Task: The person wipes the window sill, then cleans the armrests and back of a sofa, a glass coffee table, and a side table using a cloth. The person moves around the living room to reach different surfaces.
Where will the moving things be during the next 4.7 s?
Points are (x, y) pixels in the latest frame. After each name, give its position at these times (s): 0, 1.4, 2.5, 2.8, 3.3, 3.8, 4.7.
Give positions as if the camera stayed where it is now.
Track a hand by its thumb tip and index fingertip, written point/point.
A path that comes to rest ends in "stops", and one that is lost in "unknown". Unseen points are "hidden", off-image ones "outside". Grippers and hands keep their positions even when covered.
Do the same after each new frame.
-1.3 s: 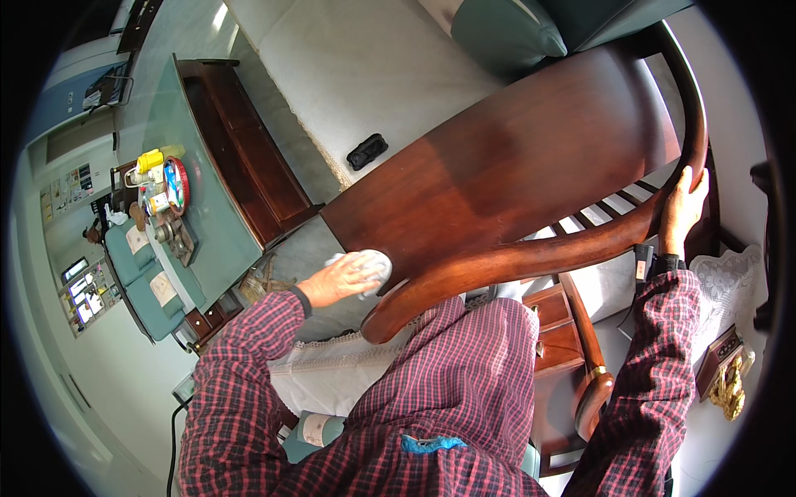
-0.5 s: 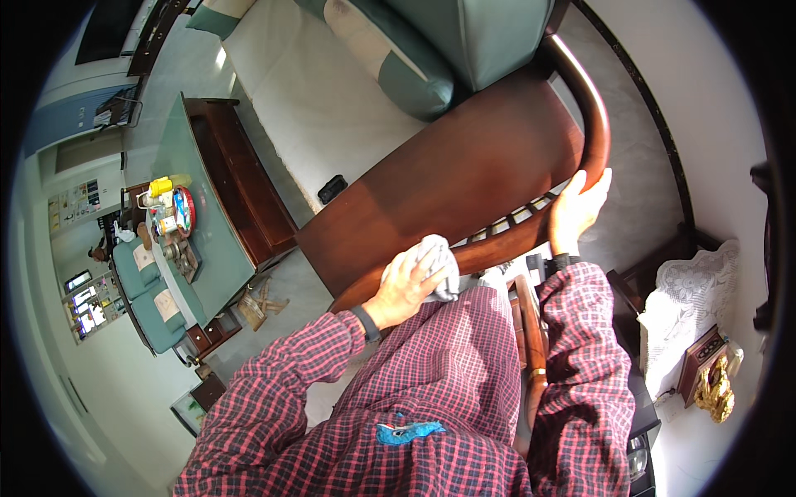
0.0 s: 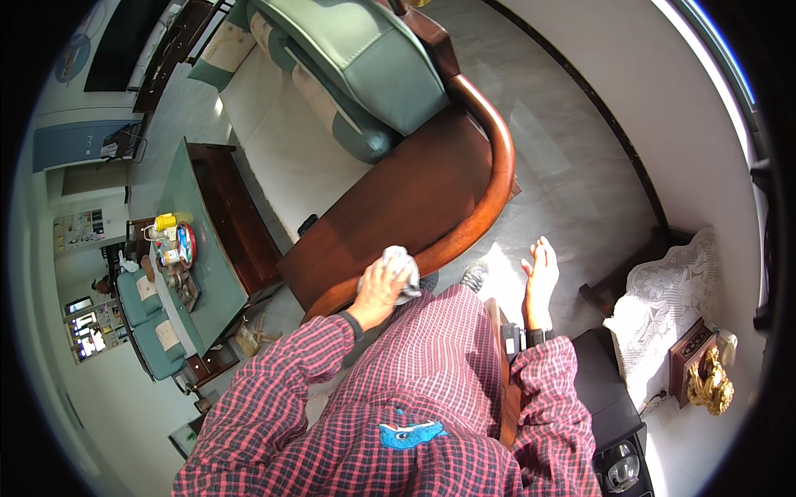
gray cleaning cloth: (400, 272) (494, 167) (546, 15) outside outside outside outside
left hand: (396, 288)/(410, 266) (504, 179)/(484, 145) outside outside (376, 46)/(363, 53) (376, 31)/(357, 37) (374, 31)/(358, 34)
right hand: (541, 246)/(540, 238) (590, 185)/(581, 182) (574, 9)/(535, 22) outside (408, 23)/(357, 11) outside outside

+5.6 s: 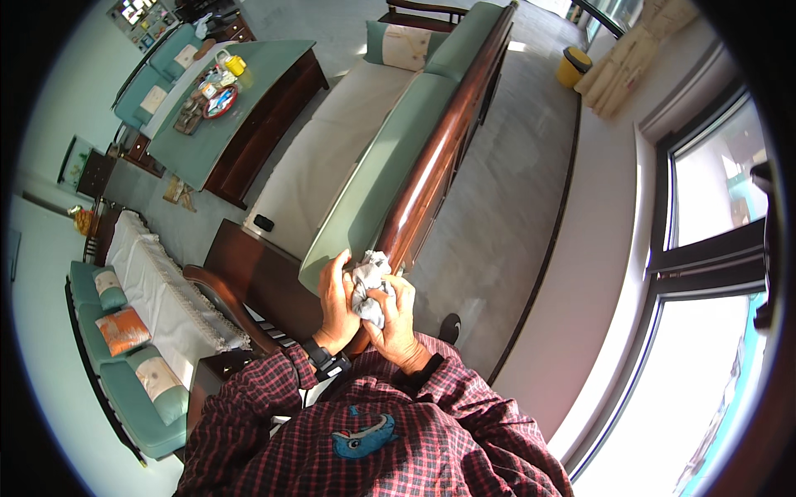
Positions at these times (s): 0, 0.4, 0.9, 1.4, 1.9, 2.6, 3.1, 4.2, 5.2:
gray cleaning cloth: (371, 286) (425, 214) (373, 304) (385, 287) (438, 159) (453, 165) (448, 161) (473, 77) (484, 45)
left hand: (353, 275)/(348, 253) (364, 267)/(364, 250) (362, 268)/(361, 253) (370, 261)/(359, 235) (380, 250)/(354, 229) (391, 257)/(350, 238) (426, 198)/(387, 168) (453, 127)/(424, 117) (459, 137)/(434, 113)
right hand: (364, 316)/(370, 289) (416, 226)/(428, 203) (366, 325)/(379, 291) (386, 288)/(393, 268) (441, 157)/(449, 154) (453, 168)/(459, 164) (443, 159)/(450, 153) (479, 112)/(471, 76) (479, 53)/(478, 46)

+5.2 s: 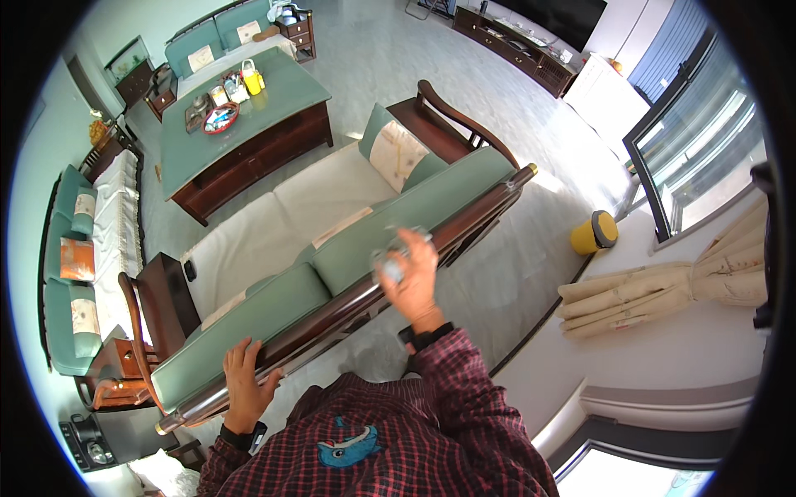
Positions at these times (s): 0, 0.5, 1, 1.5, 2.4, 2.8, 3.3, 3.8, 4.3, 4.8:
gray cleaning cloth: (398, 257) (444, 222) (522, 170) (504, 208) (394, 288) (384, 298) (394, 344) (559, 379) (586, 423) (574, 490)
left hand: (275, 373)/(258, 343) (316, 328)/(293, 306) (314, 330)/(289, 315) (316, 331)/(290, 321) (323, 326)/(305, 301) (327, 320)/(310, 298) (361, 330)/(350, 289) (550, 389)/(571, 352) (599, 408)/(605, 409) (576, 484)/(580, 489)
right hand: (382, 269)/(388, 257) (433, 244)/(439, 225) (520, 172)/(531, 164) (493, 208)/(499, 202) (376, 302)/(394, 278) (368, 320)/(376, 297) (397, 348)/(395, 332) (580, 388)/(574, 373) (591, 445)/(593, 449) (571, 482)/outside

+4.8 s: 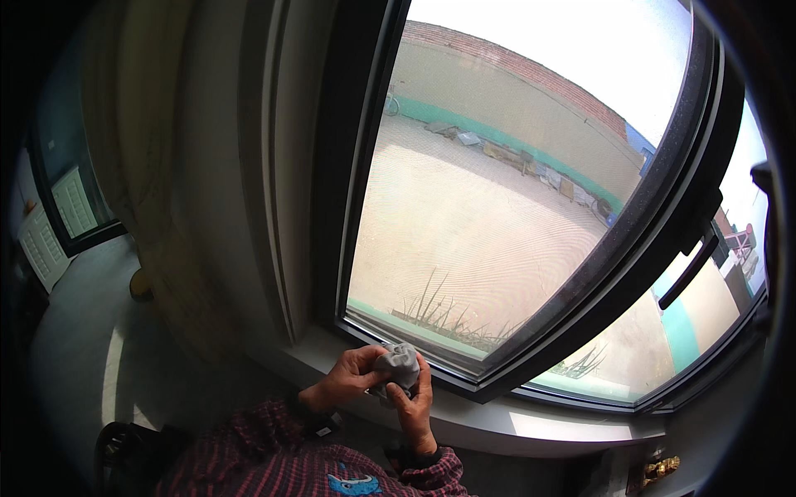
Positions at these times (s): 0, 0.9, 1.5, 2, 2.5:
gray cleaning cloth: (397, 368) (476, 231) (436, 149) (612, 190) (582, 243)
left hand: (388, 374)/(394, 363) (321, 350)/(324, 342) (331, 350)/(331, 341) (327, 365)/(327, 358) (311, 366)/(310, 361)
right hand: (385, 386)/(410, 350) (454, 240)/(477, 210) (421, 178)/(405, 145) (582, 204)/(599, 181) (562, 254)/(579, 228)

